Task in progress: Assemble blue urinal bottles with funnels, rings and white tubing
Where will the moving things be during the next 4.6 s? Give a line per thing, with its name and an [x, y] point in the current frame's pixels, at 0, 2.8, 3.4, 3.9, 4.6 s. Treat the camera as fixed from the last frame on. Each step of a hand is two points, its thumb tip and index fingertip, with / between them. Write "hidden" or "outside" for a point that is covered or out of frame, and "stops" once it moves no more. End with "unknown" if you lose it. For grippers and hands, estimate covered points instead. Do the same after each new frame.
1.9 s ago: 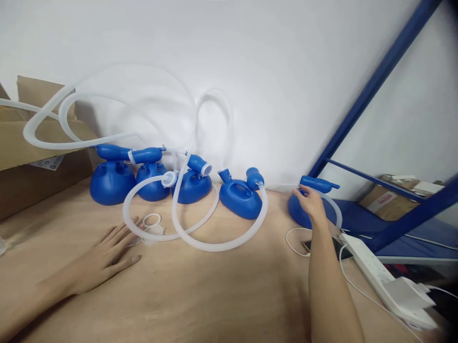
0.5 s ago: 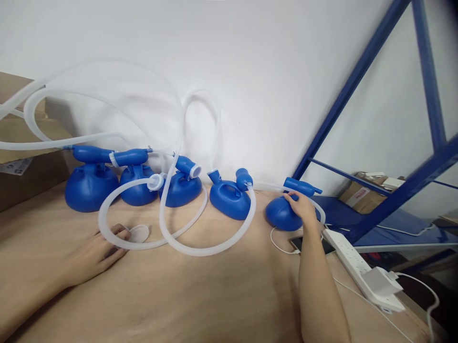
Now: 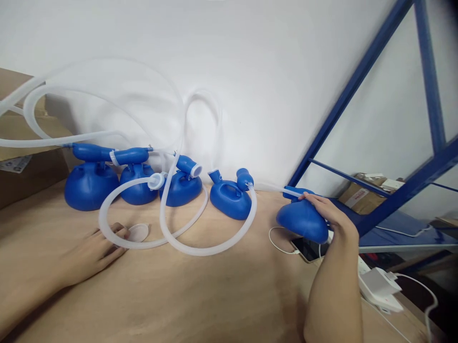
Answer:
blue urinal bottle: [302, 221] [174, 316] [194, 273] [182, 288] [185, 288]
blue funnel: [297, 193] [151, 259] [197, 208] [184, 213] [186, 215]
white plastic ring: hidden hidden hidden [133, 201] [163, 213]
translucent lid with strap: [137, 232] [83, 258] [103, 260] stops
left hand: [127, 241]/[126, 242] [104, 240]/[108, 231] unknown
right hand: [303, 192]/[298, 200] [181, 284]/[160, 215] [196, 223]/[207, 194] [177, 232]/[191, 203] [178, 245]/[190, 205]

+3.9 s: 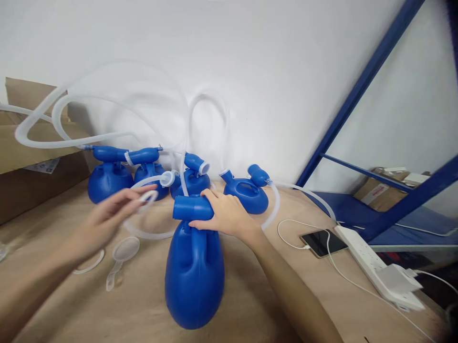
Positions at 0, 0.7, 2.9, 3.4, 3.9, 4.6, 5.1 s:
blue urinal bottle: [194, 276] [197, 276] [198, 281] [199, 293] [210, 300] [225, 288] [229, 275]
blue funnel: [193, 208] [195, 210] [198, 225] [202, 247] [207, 267] [220, 248] [229, 234]
white plastic ring: [147, 197] [174, 208] [176, 225] [175, 256] [185, 286] [200, 256] [212, 242]
white plastic ring: [89, 263] [89, 263] [89, 263] hidden hidden [194, 209] [196, 211]
left hand: [138, 201]/[138, 208] [175, 215]/[173, 197] [138, 208]/[144, 208] unknown
right hand: [187, 226]/[200, 199] [189, 237]/[199, 200] [203, 266]/[192, 206] [211, 269]/[190, 229] [208, 284]/[196, 245] [223, 266]/[208, 229] [230, 248]/[219, 215]

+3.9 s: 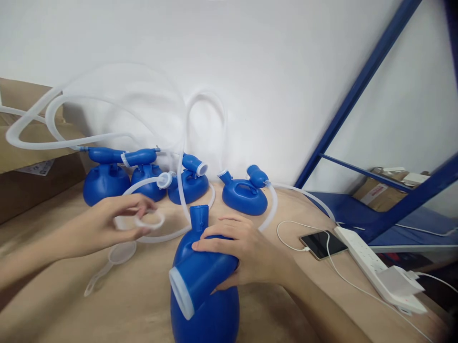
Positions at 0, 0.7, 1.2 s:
blue urinal bottle: [206, 307] [223, 294] [227, 279]
blue funnel: [204, 272] [218, 252] [227, 236]
white plastic ring: [181, 293] [197, 260] [210, 245]
right hand: [205, 289]/[193, 249] [221, 271]/[206, 232] [228, 251]/[217, 218]

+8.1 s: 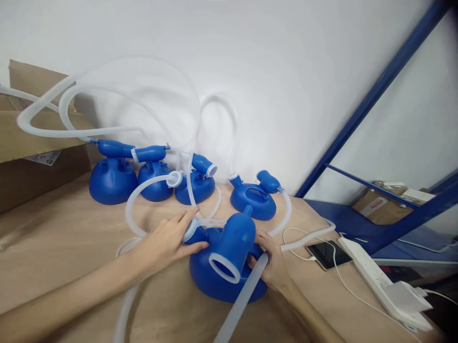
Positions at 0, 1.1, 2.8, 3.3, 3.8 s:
white tubing with cap: [245, 295] [250, 294] [255, 295] stops
left hand: [204, 240]/[199, 209] [203, 233]/[180, 225] [210, 236]/[214, 238] [213, 234]/[211, 240] [209, 235]/[209, 241]

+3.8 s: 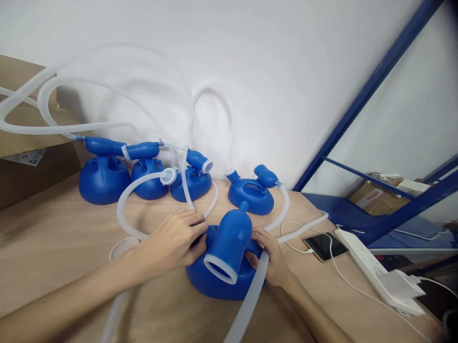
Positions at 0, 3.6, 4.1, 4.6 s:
blue urinal bottle: [224, 271] [231, 262] stops
white tubing with cap: [250, 295] hidden [276, 266] [397, 218]

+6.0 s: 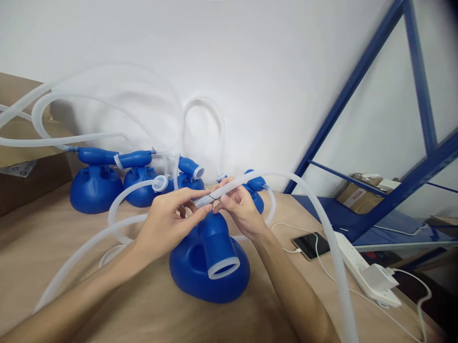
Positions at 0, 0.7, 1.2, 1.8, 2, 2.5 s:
blue funnel: [217, 243] [216, 233] [210, 235] [209, 244] [185, 208] [188, 199]
white plastic ring: [224, 269] [211, 274] [199, 276] [194, 268] [157, 222] [151, 206]
white tubing with cap: [318, 210] [307, 233] [310, 234] [331, 227] [329, 228] [331, 223]
left hand: [214, 204]/[215, 194] [211, 269]/[222, 258] [200, 268]/[225, 255] [193, 256]/[223, 232] [178, 225]/[199, 189] [179, 212]/[194, 185]
right hand: [221, 191]/[220, 188] [213, 189]/[217, 190] [226, 181]/[230, 184] [236, 186]/[240, 187] [242, 180]/[247, 182] [249, 177]/[252, 176]

